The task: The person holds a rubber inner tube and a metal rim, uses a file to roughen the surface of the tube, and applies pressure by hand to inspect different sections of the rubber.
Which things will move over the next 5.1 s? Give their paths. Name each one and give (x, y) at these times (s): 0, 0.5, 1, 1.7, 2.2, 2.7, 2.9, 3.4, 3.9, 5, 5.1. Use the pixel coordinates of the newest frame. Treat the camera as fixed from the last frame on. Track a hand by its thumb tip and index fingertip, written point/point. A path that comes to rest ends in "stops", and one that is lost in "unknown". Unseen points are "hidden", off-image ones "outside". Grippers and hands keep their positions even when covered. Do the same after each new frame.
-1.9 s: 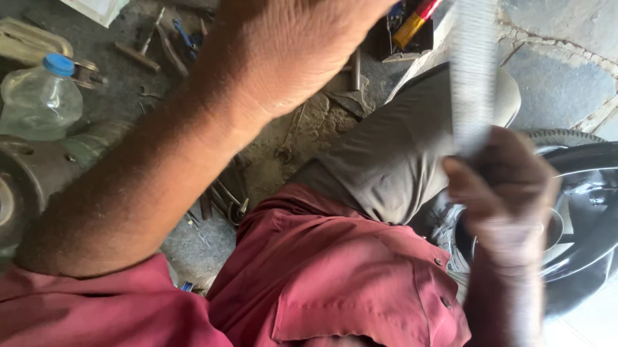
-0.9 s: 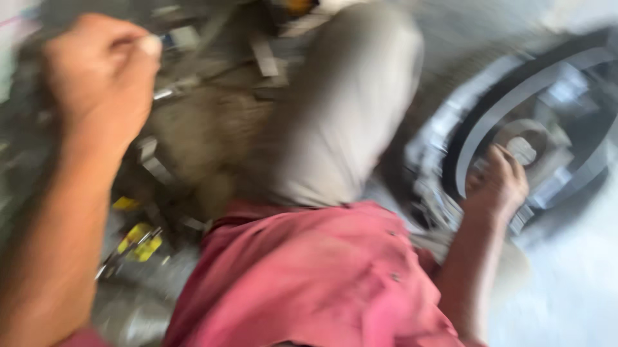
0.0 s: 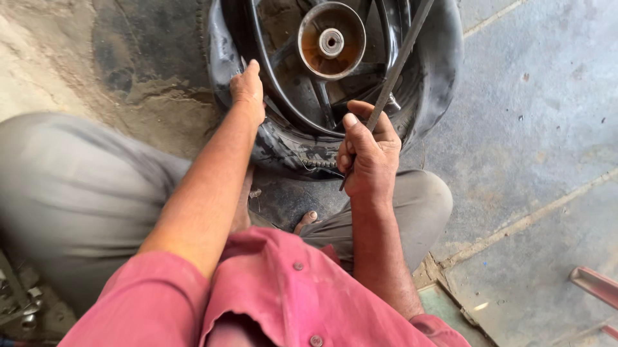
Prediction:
flat metal file: (394, 75) (446, 131) (510, 131) (388, 135) (390, 164) (352, 199) (351, 143) (362, 147) (360, 181) (354, 138) (364, 136)
black rubber inner tube: (224, 58) (332, 86) (389, 152) (321, 142) (345, 132) (342, 124) (331, 118) (329, 125) (326, 120) (328, 121) (328, 125)
left hand: (254, 59)/(259, 70) (318, 57)/(325, 52) (350, 88)/(364, 83) (332, 179)/(331, 134) (347, 169)/(349, 149) (343, 167)/(344, 157) (341, 165)/(345, 155) (339, 163)/(339, 149) (341, 168)/(339, 157) (338, 162)/(343, 142) (334, 164)/(339, 136)
right hand: (350, 121)/(351, 108) (403, 154)/(404, 145) (440, 167)/(444, 147) (363, 181)/(365, 166) (373, 247)/(390, 213) (357, 262)/(375, 217) (359, 235)/(377, 193) (364, 232)/(382, 186) (369, 252)/(382, 209) (363, 225)/(379, 184) (367, 222)/(382, 181)

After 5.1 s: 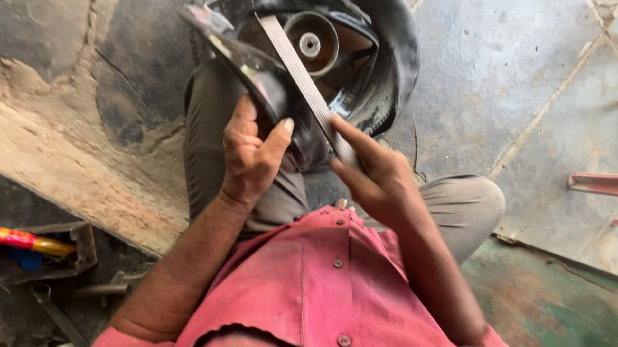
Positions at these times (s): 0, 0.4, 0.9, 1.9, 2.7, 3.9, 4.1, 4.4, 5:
flat metal file: (306, 87) (297, 89) (307, 108) (323, 133) (317, 138) (317, 109) (314, 133) (332, 128) (300, 100)
black rubber inner tube: (261, 82) (259, 83) (258, 83) (277, 94) (258, 83) (266, 82) (266, 78) (265, 80) (257, 80)
left hand: (285, 123)/(280, 93) (286, 128)/(282, 97) (283, 131)/(278, 98) (291, 115)/(288, 105) (287, 119)/(283, 110) (289, 126)/(283, 105) (293, 126)/(289, 114) (287, 127)/(286, 107) (289, 129)/(291, 110)
right hand: (338, 172)/(340, 127) (336, 173)/(336, 128) (347, 183)/(347, 140) (346, 196)/(344, 147) (354, 205)/(350, 159) (351, 182)/(347, 136) (343, 191)/(339, 142) (351, 191)/(346, 140) (339, 177)/(339, 133)

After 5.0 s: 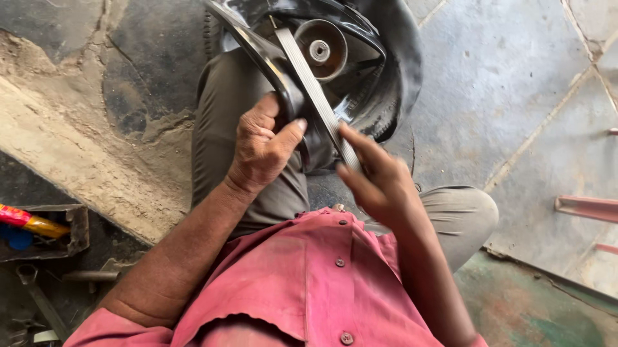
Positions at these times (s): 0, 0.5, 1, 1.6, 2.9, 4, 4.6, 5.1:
flat metal file: (317, 96) (319, 83) (318, 96) (330, 132) (336, 137) (317, 89) (335, 137) (331, 128)
left hand: (304, 124)/(308, 105) (302, 117)/(308, 100) (301, 111)/(300, 98) (307, 122)/(310, 111) (303, 124)/(298, 118) (299, 122)/(298, 101) (298, 121)/(296, 108) (303, 120)/(300, 104)
right hand: (349, 176)/(352, 132) (350, 173)/(355, 129) (351, 178)/(354, 134) (349, 195)/(350, 146) (352, 197)/(351, 150) (352, 172)/(353, 130) (352, 195)/(350, 147) (356, 197)/(356, 156)

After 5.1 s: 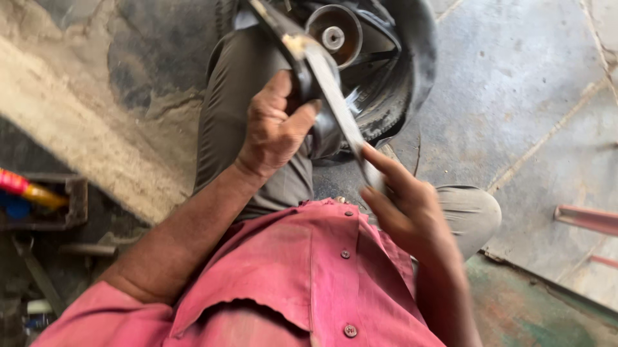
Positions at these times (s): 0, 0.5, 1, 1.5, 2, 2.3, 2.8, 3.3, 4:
flat metal file: (343, 116) (331, 96) (323, 74) (323, 76) (344, 91) (325, 80) (327, 80) (341, 93) (320, 95)
black rubber inner tube: (297, 53) (290, 57) (288, 52) (283, 51) (289, 59) (287, 51) (285, 50) (292, 54) (279, 55)
left hand: (317, 105)/(315, 88) (312, 104)/(318, 88) (311, 99)/(315, 80) (310, 97)/(304, 78) (304, 97)/(303, 81) (312, 101)/(311, 94) (309, 97)/(302, 82) (308, 97)/(299, 83) (308, 106)/(304, 97)
right hand: (365, 188)/(367, 146) (354, 173)/(358, 128) (358, 170)/(364, 130) (352, 161)/(355, 116) (362, 171)/(366, 125) (355, 169)/(361, 127) (355, 166)/(358, 123) (363, 174)/(365, 130) (351, 176)/(354, 131)

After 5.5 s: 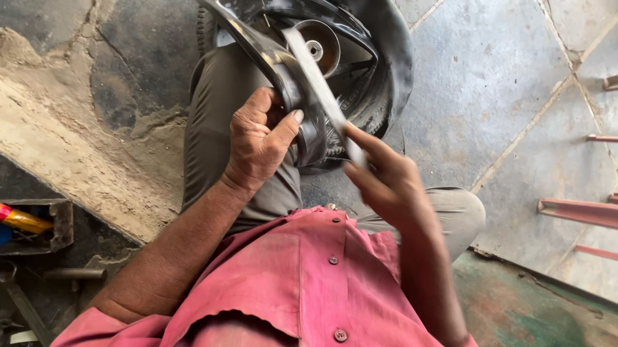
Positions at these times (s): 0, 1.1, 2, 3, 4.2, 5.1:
flat metal file: (323, 94) (326, 123) (327, 120) (304, 86) (319, 118) (307, 107)
black rubber inner tube: (282, 69) (275, 72) (278, 70) (266, 67) (275, 72) (266, 69)
left hand: (300, 111)/(295, 105) (294, 119)/(298, 102) (296, 118)/(298, 99) (290, 117)/(290, 91) (298, 121)/(294, 109) (294, 121)/(288, 112)
right hand: (348, 173)/(351, 130) (347, 194)/(347, 151) (351, 186)/(352, 146) (337, 167)/(339, 125) (348, 187)/(348, 145) (341, 182)/(341, 139)

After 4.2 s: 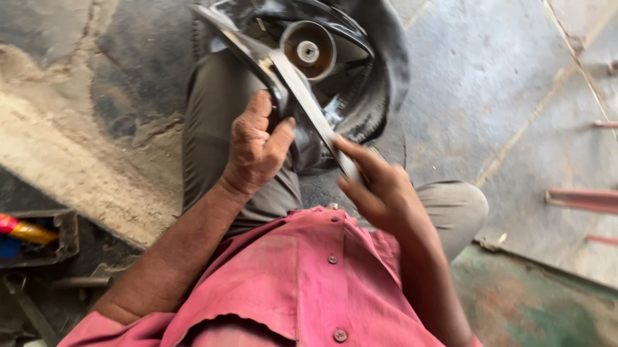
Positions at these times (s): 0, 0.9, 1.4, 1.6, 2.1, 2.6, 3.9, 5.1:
flat metal file: (314, 114) (301, 104) (299, 88) (331, 129) (321, 127) (307, 114) (314, 131) (320, 118)
left hand: (293, 118)/(288, 106) (289, 118)/(282, 109) (287, 121)/(282, 109) (291, 122)/(283, 113) (289, 115)/(277, 101) (289, 118)/(283, 108) (285, 120)/(277, 109) (280, 117)/(273, 111)
right hand: (346, 182)/(344, 140) (339, 177)/(337, 134) (336, 168)/(336, 128) (351, 191)/(347, 147) (346, 190)/(341, 149) (341, 183)/(338, 140) (340, 195)/(336, 150) (346, 189)/(342, 145)

